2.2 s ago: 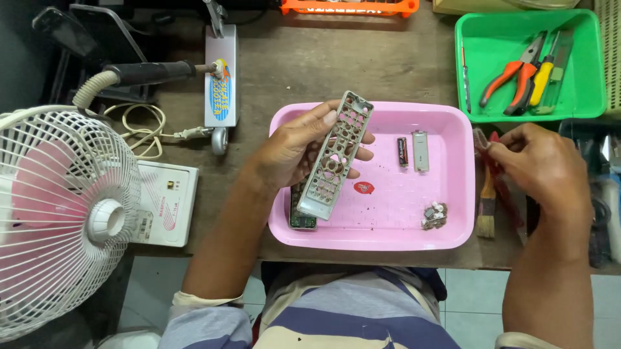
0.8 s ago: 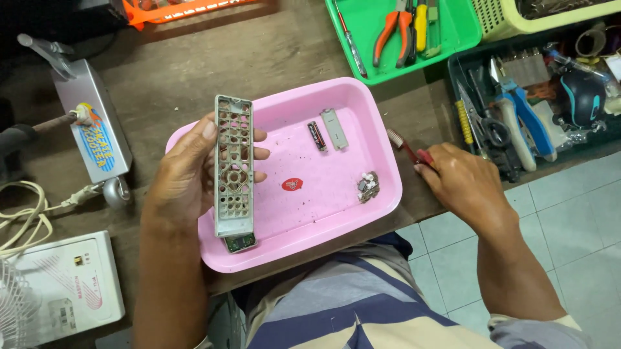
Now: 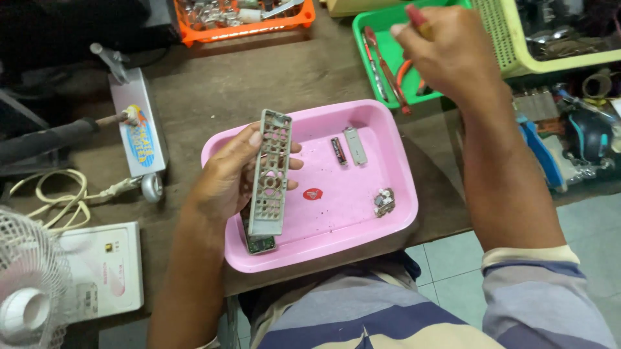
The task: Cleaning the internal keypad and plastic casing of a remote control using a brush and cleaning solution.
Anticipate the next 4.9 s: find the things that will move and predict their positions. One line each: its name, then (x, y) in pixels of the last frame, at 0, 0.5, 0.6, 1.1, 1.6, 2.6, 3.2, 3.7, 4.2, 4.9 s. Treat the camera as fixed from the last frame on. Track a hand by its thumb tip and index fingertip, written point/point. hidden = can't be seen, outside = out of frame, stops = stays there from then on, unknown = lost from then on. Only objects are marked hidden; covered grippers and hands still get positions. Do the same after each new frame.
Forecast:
grey remote control front casing: (271, 173) (275, 173) (281, 167) (316, 146) (278, 180) (298, 200) stops
wooden paintbrush with red tip: (425, 31) (454, 59) (462, 47) (469, 20) (371, 93) (374, 145) (379, 149) (395, 146) (410, 132) (380, 150)
left hand: (260, 136)/(282, 129) (264, 133)/(284, 110) (273, 125)/(294, 108) (313, 87)/(339, 82) (277, 130)/(297, 123) (307, 155)/(323, 147) (307, 154)/(326, 147) (313, 157)/(330, 149) (314, 162)/(331, 148) (309, 155)/(327, 151)
right hand: (396, 26)/(427, 52) (445, 26)/(459, 33) (441, 45)/(457, 37) (426, 15)/(453, 12) (321, 96)/(339, 95) (350, 137)/(357, 139) (352, 139)/(366, 146) (370, 137)/(375, 139) (387, 118)/(392, 126) (354, 140)/(364, 147)

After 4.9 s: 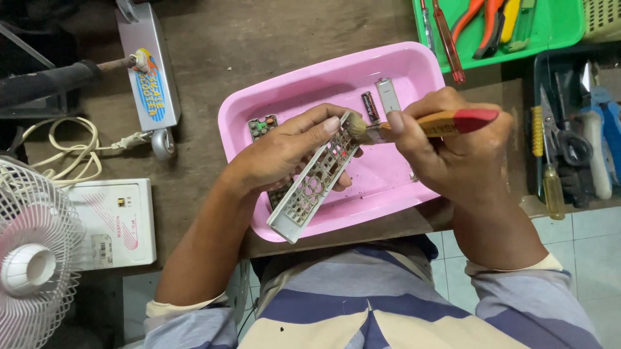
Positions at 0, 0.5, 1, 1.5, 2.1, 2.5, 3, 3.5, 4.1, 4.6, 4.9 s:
grey remote control front casing: (316, 176) (315, 176) (313, 173) (313, 172) (327, 166) (329, 165) (328, 166) stops
wooden paintbrush with red tip: (425, 125) (419, 123) (485, 132) (434, 127) (446, 107) (444, 106) (507, 98) (449, 117) (425, 122) (431, 111) (435, 112)
left hand: (337, 124)/(359, 120) (338, 125)/(363, 120) (336, 125)/(360, 124) (336, 124)/(357, 120) (337, 124)/(356, 101) (336, 124)/(354, 100) (334, 125)/(354, 103) (336, 124)/(358, 110) (338, 125)/(358, 111) (339, 126)/(358, 112) (339, 125)/(358, 107)
right hand: (395, 111)/(407, 120) (388, 113)/(403, 123) (451, 109)/(484, 131) (406, 107)/(420, 127) (415, 91)/(420, 103) (415, 94)/(417, 108) (494, 75)/(493, 87) (419, 103)/(428, 113) (397, 115)/(401, 127) (408, 94)/(412, 107) (411, 91)/(421, 102)

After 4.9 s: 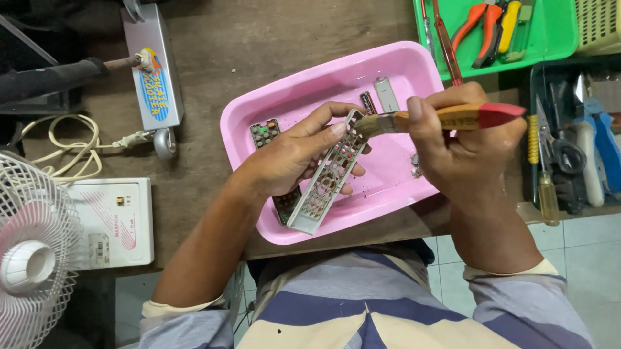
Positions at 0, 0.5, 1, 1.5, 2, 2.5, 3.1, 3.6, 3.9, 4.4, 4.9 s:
grey remote control front casing: (329, 173) (329, 174) (326, 166) (325, 172) (341, 196) (370, 201) (369, 200) (371, 203) (372, 204) (377, 205) (380, 210)
wooden paintbrush with red tip: (440, 118) (429, 130) (498, 110) (485, 143) (453, 176) (513, 173) (426, 150) (401, 124) (399, 122) (430, 127) (411, 84)
left hand: (345, 129)/(363, 112) (346, 130)/(365, 115) (334, 120)/(357, 113) (321, 125)/(340, 104) (326, 152)/(347, 134) (356, 164)/(375, 152) (354, 163)/(364, 134) (359, 166)/(369, 138) (358, 167)/(372, 139) (365, 170)/(372, 137) (372, 176)/(382, 143)
right hand: (416, 97)/(425, 109) (403, 113)/(416, 128) (468, 91)/(469, 107) (480, 149)/(477, 132) (451, 188)/(453, 167) (491, 172)/(516, 162) (392, 162)/(397, 156) (378, 139)/(390, 128) (380, 136)/(397, 131) (391, 152)/(399, 140) (386, 99)/(406, 87)

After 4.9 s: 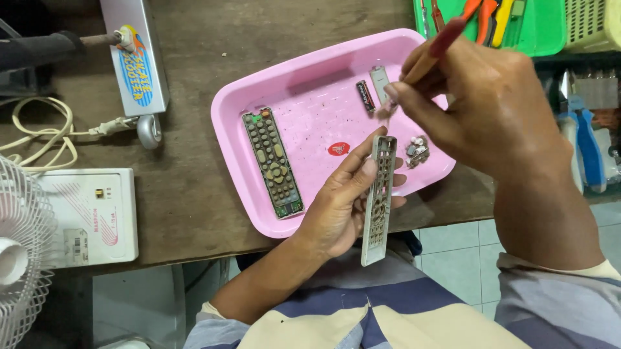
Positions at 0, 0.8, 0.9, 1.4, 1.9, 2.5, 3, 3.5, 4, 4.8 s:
wooden paintbrush with red tip: (419, 70) (470, 107) (448, 104) (492, 102) (472, 110) (449, 123) (450, 125) (474, 115) (535, 128) (493, 123)
right hand: (393, 84)/(414, 73) (427, 130)/(434, 128) (415, 128)/(417, 116) (446, 128)/(442, 112) (433, 132)/(428, 123) (417, 148)/(413, 137) (412, 150)/(405, 138) (431, 133)/(433, 117) (494, 141)/(499, 121) (446, 132)/(451, 121)

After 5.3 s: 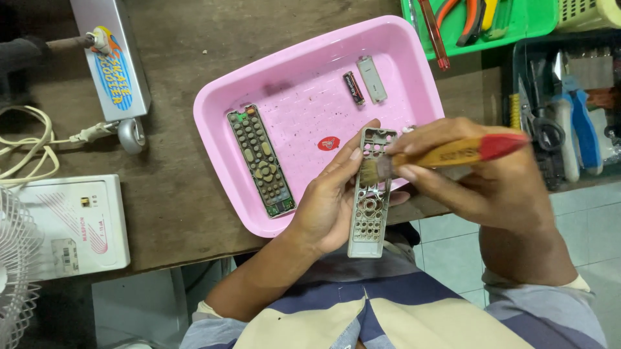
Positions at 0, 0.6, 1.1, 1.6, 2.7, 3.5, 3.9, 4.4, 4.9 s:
wooden paintbrush with red tip: (443, 156) (462, 151) (439, 142) (450, 168) (492, 155) (419, 138) (445, 142) (435, 129) (433, 146)
right hand: (404, 176)/(407, 152) (414, 160)/(429, 136) (398, 146)/(416, 126) (408, 179)/(418, 162) (434, 167)/(451, 144) (394, 141)/(406, 124) (407, 152)/(417, 138) (398, 130)/(412, 113) (393, 159)/(401, 139)

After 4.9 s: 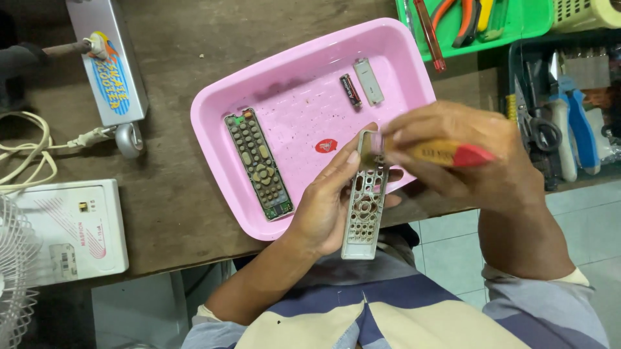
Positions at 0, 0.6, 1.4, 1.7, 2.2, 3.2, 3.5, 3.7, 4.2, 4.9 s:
grey remote control front casing: (366, 195) (367, 194) (435, 125) (438, 126) (364, 142) (200, 78) (203, 77) (203, 80) (204, 80) (211, 81)
wooden paintbrush with red tip: (429, 150) (517, 106) (552, 71) (555, 79) (464, 77) (285, 112) (339, 135) (300, 132) (337, 130) (372, 126)
left hand: (358, 157)/(374, 128) (354, 153)/(381, 152) (338, 161)/(348, 163) (376, 171)/(347, 184) (365, 128)/(401, 134) (167, 45)/(221, 40) (168, 42)/(225, 40) (171, 44)/(223, 41) (172, 45)/(223, 42) (183, 45)/(233, 44)
right hand: (390, 163)/(397, 143) (478, 107)/(471, 100) (501, 73)/(503, 83) (505, 81)/(506, 85) (428, 89)/(413, 86) (284, 129)/(262, 111) (344, 156)/(316, 145) (311, 148)/(288, 139) (343, 145)/(332, 138) (378, 137)/(373, 138)

